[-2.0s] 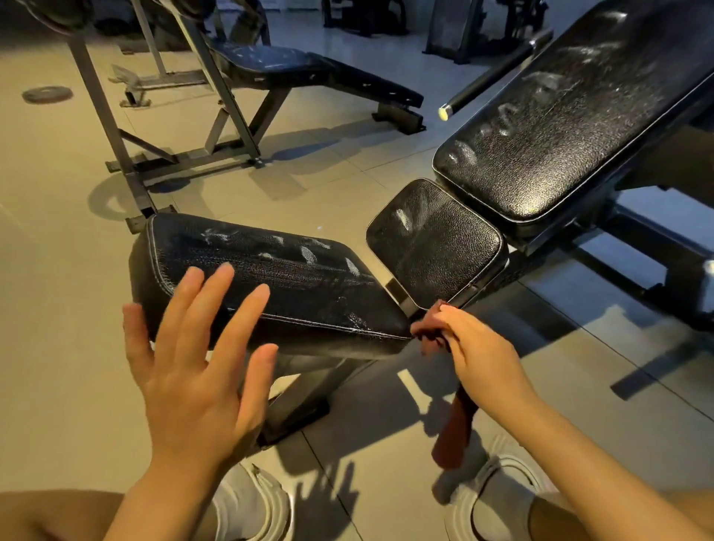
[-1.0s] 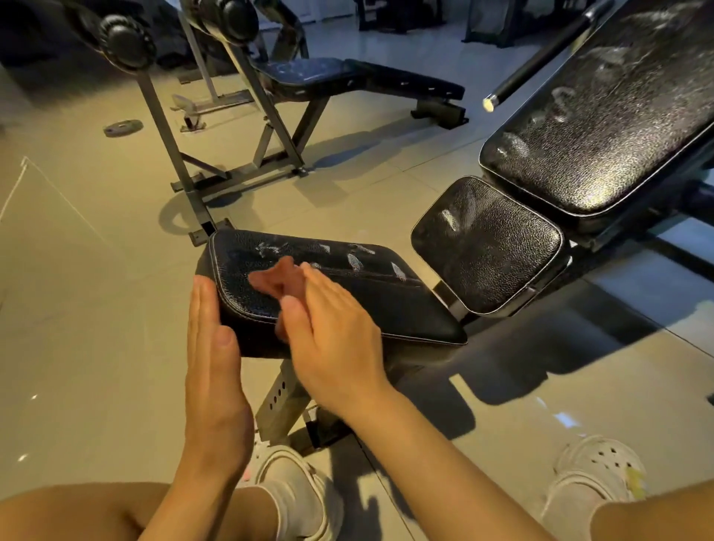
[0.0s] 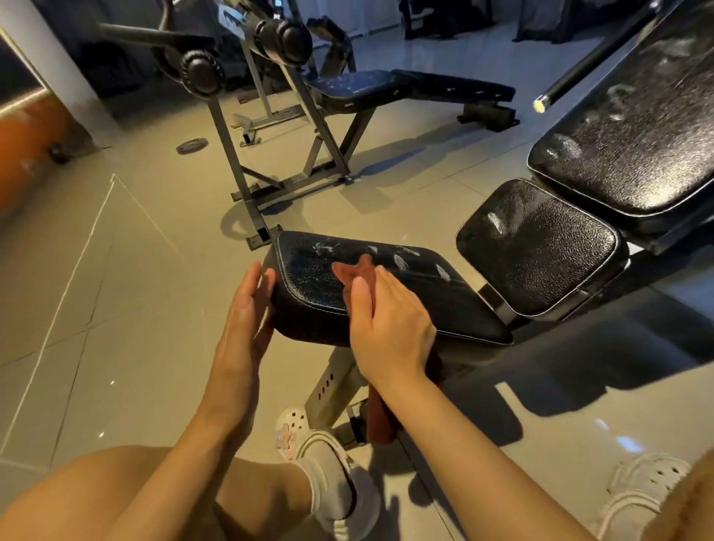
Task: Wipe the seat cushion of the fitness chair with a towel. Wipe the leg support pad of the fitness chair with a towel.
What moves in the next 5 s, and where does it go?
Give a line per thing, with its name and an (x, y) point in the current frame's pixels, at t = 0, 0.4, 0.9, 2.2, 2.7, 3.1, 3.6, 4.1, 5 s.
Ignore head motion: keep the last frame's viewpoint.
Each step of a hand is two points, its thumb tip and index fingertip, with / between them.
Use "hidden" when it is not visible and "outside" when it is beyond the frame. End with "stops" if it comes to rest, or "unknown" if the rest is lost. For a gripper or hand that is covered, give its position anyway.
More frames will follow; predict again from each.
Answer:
reddish-brown towel: (357, 281) (353, 343) (173, 308) (140, 239) (245, 192) (253, 164) (290, 156) (348, 155) (308, 167)
left hand: (255, 287)/(263, 253) (51, 227)/(111, 196) (141, 270)/(174, 259) (163, 185)/(156, 192) (236, 137)/(237, 139) (285, 119)/(280, 126) (310, 102)/(304, 107) (361, 106)/(356, 107) (348, 172)/(339, 168)
right hand: (364, 277)/(364, 268) (216, 291)/(236, 277) (167, 282)/(167, 278) (147, 205)/(165, 210) (288, 172)/(281, 161) (300, 182)/(315, 172) (306, 133)/(307, 144) (337, 191)/(333, 191) (282, 136)/(283, 118)

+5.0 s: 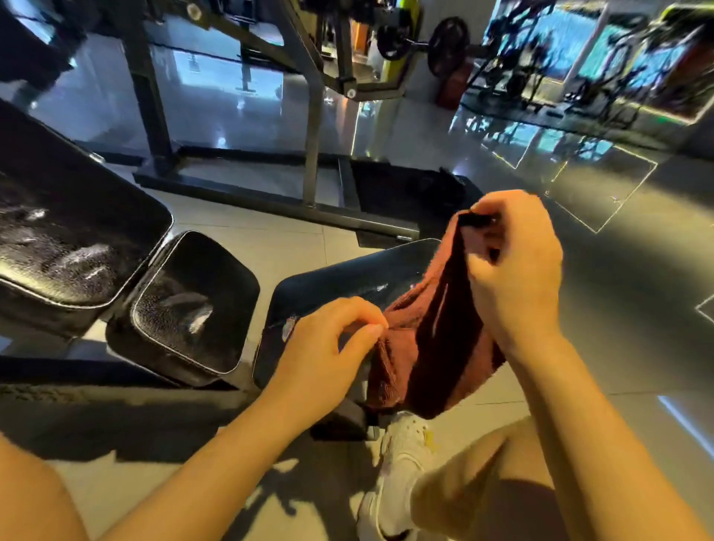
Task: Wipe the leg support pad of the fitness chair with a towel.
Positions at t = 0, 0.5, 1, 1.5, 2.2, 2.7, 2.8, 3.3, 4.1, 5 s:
reddish-brown towel: (437, 335) (402, 322) (340, 339) (362, 322) (358, 335) (363, 336) (359, 334) (352, 328) (344, 315) (382, 309)
left hand: (376, 325)/(389, 330) (348, 354)/(358, 351) (291, 347)/(293, 333) (340, 366)/(344, 346) (306, 365)/(309, 368) (355, 331)/(345, 291) (343, 330)/(335, 289) (410, 316)/(396, 290) (371, 292)/(366, 259) (375, 286)/(374, 263)
right hand: (470, 233)/(470, 217) (387, 284)/(404, 262) (313, 334)/(325, 292) (351, 320)/(337, 301) (374, 327)/(401, 305) (404, 296)/(398, 288) (406, 299)/(395, 295) (417, 291)/(405, 270) (463, 232)/(445, 236) (425, 262)/(420, 264)

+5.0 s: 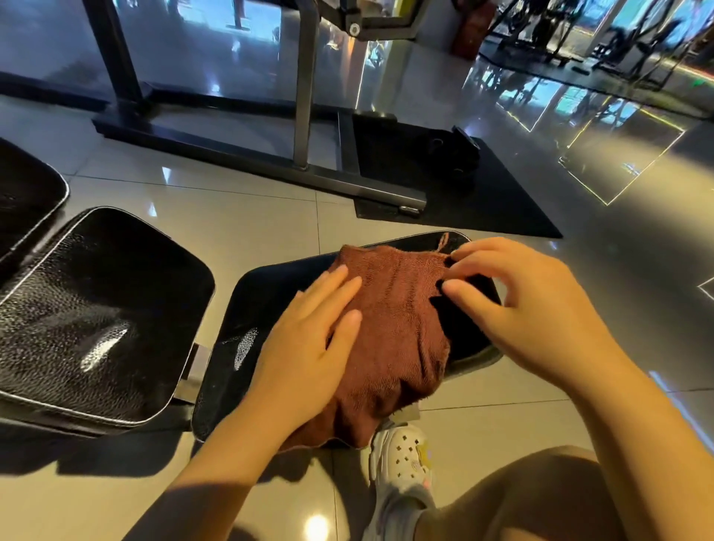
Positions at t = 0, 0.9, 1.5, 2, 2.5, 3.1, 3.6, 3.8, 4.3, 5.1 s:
reddish-brown towel: (374, 344) (322, 358) (305, 368) (314, 372) (316, 356) (327, 350) (310, 362) (267, 375) (253, 396) (241, 415)
left hand: (364, 310)/(364, 269) (275, 305)/(269, 300) (204, 395)/(206, 413) (317, 287)/(328, 273) (294, 241)/(301, 243) (399, 319)/(387, 254) (381, 325)/(386, 276) (320, 339)/(327, 300) (281, 363)/(278, 325) (260, 385)/(247, 344)
right hand: (444, 279)/(433, 275) (379, 263)/(361, 219) (401, 284)/(372, 246) (378, 285)/(370, 279) (383, 269)/(361, 244) (462, 236)/(460, 215) (460, 249)/(451, 228) (459, 249)/(451, 228) (457, 248)/(452, 233) (451, 256)/(450, 240)

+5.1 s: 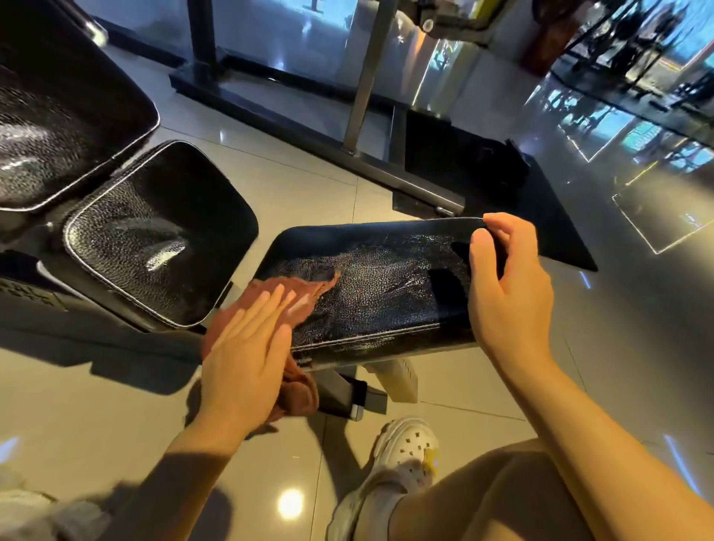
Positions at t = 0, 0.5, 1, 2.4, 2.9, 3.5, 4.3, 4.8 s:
reddish-brown towel: (266, 340) (373, 320) (283, 337) (293, 333) (393, 318) (290, 335) (344, 325) (347, 326)
left hand: (287, 318)/(280, 284) (427, 326)/(414, 269) (309, 326)/(289, 281) (306, 362)/(300, 290) (416, 343)/(406, 266) (294, 355)/(296, 302) (386, 364)/(358, 276) unknown
right hand: (480, 233)/(482, 220) (496, 237)/(482, 225) (485, 238)/(478, 229) (482, 234)/(469, 232) (488, 230)/(471, 230) (486, 237)/(465, 226) (494, 233)/(471, 231) unknown

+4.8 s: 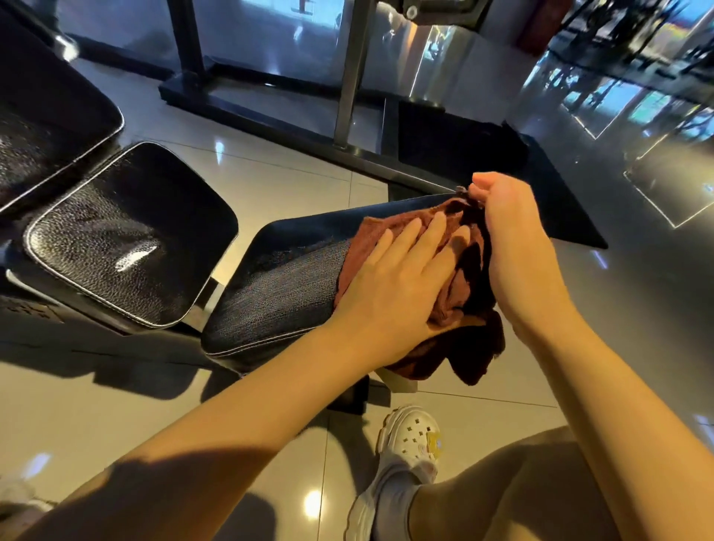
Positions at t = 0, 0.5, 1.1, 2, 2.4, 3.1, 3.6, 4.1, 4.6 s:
reddish-brown towel: (320, 312) (322, 313) (379, 297) (359, 303) (284, 320) (265, 336) (400, 288) (263, 339) (234, 347)

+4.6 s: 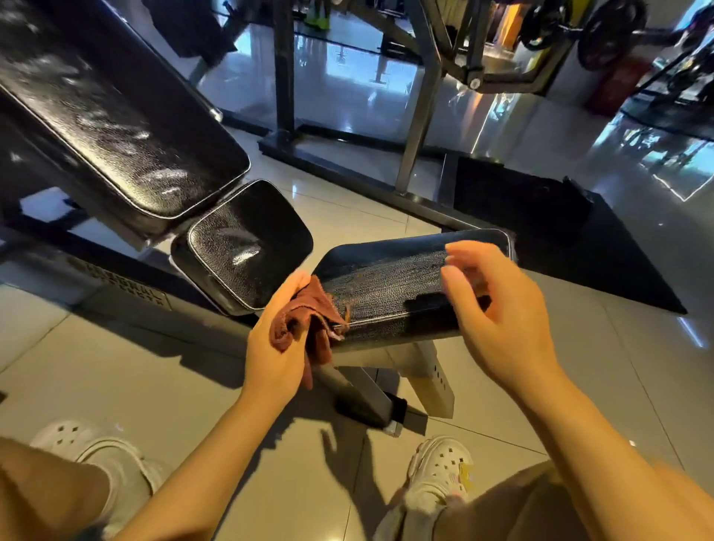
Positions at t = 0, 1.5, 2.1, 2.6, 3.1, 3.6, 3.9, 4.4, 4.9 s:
reddish-brown towel: (308, 321) (266, 336) (310, 370) (325, 323) (279, 347) (229, 335) (225, 297) (278, 297) (318, 293)
left hand: (308, 309)/(303, 270) (227, 345)/(238, 318) (291, 393)/(294, 361) (324, 399)/(308, 369) (189, 293)/(208, 298) (145, 302)/(144, 299) (127, 279)/(143, 278) (183, 310)/(181, 301) (269, 354)/(258, 334)
right hand: (448, 265)/(439, 252) (263, 264)/(259, 207) (316, 234)/(316, 210) (341, 234)/(333, 195) (325, 322)/(331, 301) (312, 274)/(299, 238) (305, 242)/(310, 203) (311, 200)/(326, 162) (363, 193)/(375, 156)

